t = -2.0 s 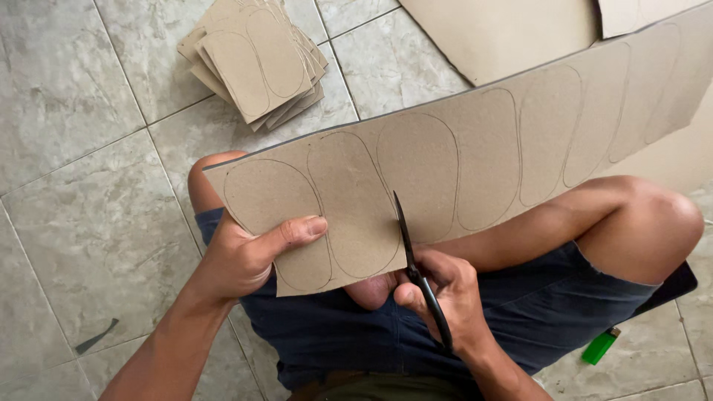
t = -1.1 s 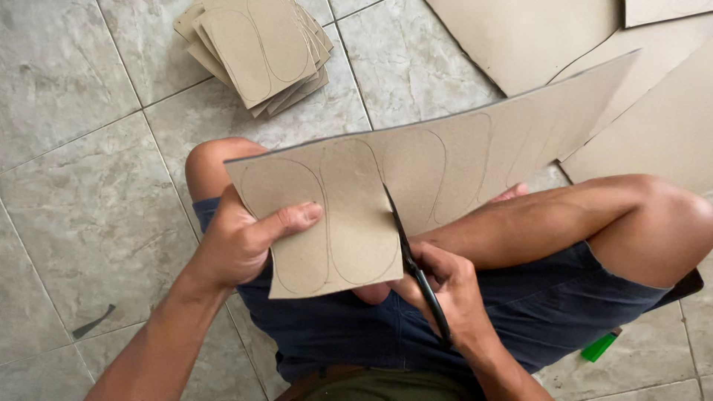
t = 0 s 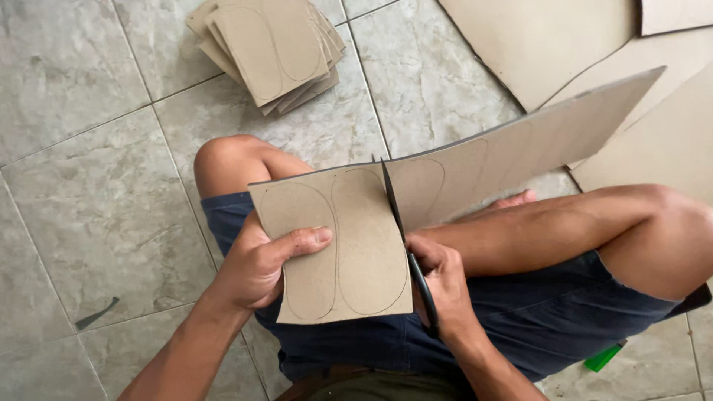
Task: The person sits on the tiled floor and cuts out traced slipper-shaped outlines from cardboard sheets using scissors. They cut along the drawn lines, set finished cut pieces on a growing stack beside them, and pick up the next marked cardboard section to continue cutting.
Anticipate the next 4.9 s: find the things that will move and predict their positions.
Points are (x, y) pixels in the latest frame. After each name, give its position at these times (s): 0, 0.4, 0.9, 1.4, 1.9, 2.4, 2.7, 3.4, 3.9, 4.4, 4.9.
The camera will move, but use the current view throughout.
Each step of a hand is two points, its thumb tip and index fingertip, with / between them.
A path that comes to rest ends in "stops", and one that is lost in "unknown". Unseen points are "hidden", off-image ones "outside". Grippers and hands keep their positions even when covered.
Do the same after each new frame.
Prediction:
black scissors: (410, 254) (428, 231) (458, 241) (468, 241) (455, 255) (439, 275) (436, 283) (439, 281) (433, 271) (435, 273) (426, 251)
long traced cardboard strip: (513, 150) (495, 153) (495, 153) (551, 121) hidden hidden (509, 215) (519, 233) (511, 219) (484, 204) (498, 163)
cardboard piece with two slipper outlines: (334, 245) (277, 66) (283, 57) stops
cardboard piece with two slipper outlines: hidden hidden hidden hidden hidden hidden hidden (326, 220) (339, 231) (347, 231) (353, 235)
left hand: (320, 235)/(328, 203) (170, 77)/(188, 74) (422, 171)/(384, 151) (437, 134)/(437, 118) (342, 167)/(334, 118) (326, 196)/(321, 145) (321, 211)/(325, 164) (320, 229)/(317, 169) (332, 226)/(337, 198) (336, 227)/(344, 200) (340, 230)/(346, 196)
right hand: (396, 259)/(388, 258) (413, 237)/(405, 253) (436, 250)/(431, 249) (457, 251)/(440, 252) (448, 281)/(420, 226) (417, 310)/(422, 271) (409, 314)/(422, 287) (414, 320)/(431, 290) (417, 278)/(417, 258) (419, 280)/(423, 276) (409, 252)/(402, 256)

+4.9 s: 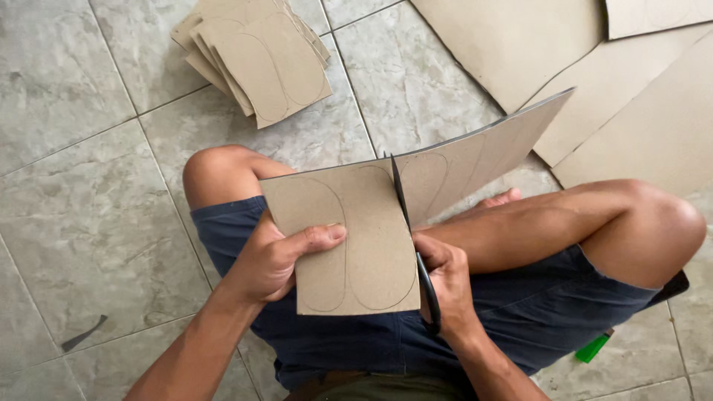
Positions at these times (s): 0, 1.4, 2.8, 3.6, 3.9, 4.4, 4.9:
black scissors: (417, 252) (432, 258) (440, 281) (427, 272) (424, 272) (421, 279) (427, 274)
long traced cardboard strip: (479, 159) (401, 131) (439, 184) (418, 191) (412, 191) (429, 223) (441, 208)
cardboard piece with two slipper outlines: (345, 237) (273, 59) stops
cardboard piece with two slipper outlines: hidden hidden (326, 226) (337, 233) (341, 236) (368, 261) (361, 251)
left hand: (333, 234)/(337, 200) (331, 189)/(324, 144) (318, 222)/(317, 147) (326, 222)/(327, 172) (329, 222)/(331, 161) (333, 237)/(350, 186) (337, 233)/(344, 177)
right hand: (400, 253)/(393, 258) (424, 277)/(399, 233) (421, 313)/(424, 292) (409, 299)/(409, 289) (405, 298)/(408, 285) (405, 299)/(405, 286) (408, 275)/(410, 264)

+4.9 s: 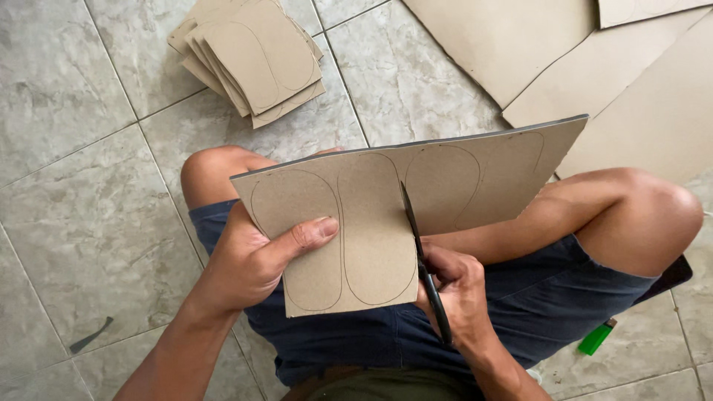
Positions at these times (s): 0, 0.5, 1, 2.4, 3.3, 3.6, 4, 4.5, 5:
black scissors: (423, 267) (434, 256) (461, 197) (428, 219) (427, 267) (433, 270) (434, 272) (421, 270) (429, 267)
long traced cardboard strip: (435, 200) (501, 182) (437, 147) (318, 119) (320, 167) (330, 187) (331, 194) (326, 210) (345, 229)
cardboard piece with two slipper outlines: (336, 232) (356, 239) (278, 64) (270, 53) stops
left hand: (329, 226)/(335, 171) (343, 232)/(352, 181) (209, 97)/(174, 82) (308, 157)/(304, 126) (324, 212)/(320, 168) (329, 224)/(334, 174) (315, 220)/(328, 172) (311, 228)/(314, 204) (324, 239)/(332, 212)
right hand: (404, 268)/(406, 258) (411, 261)/(411, 259) (449, 193)/(433, 210) (430, 230)/(401, 221) (406, 299)/(412, 270) (414, 302)/(405, 263) (412, 300)/(419, 286) (404, 291)/(395, 270) (407, 271)/(402, 251)

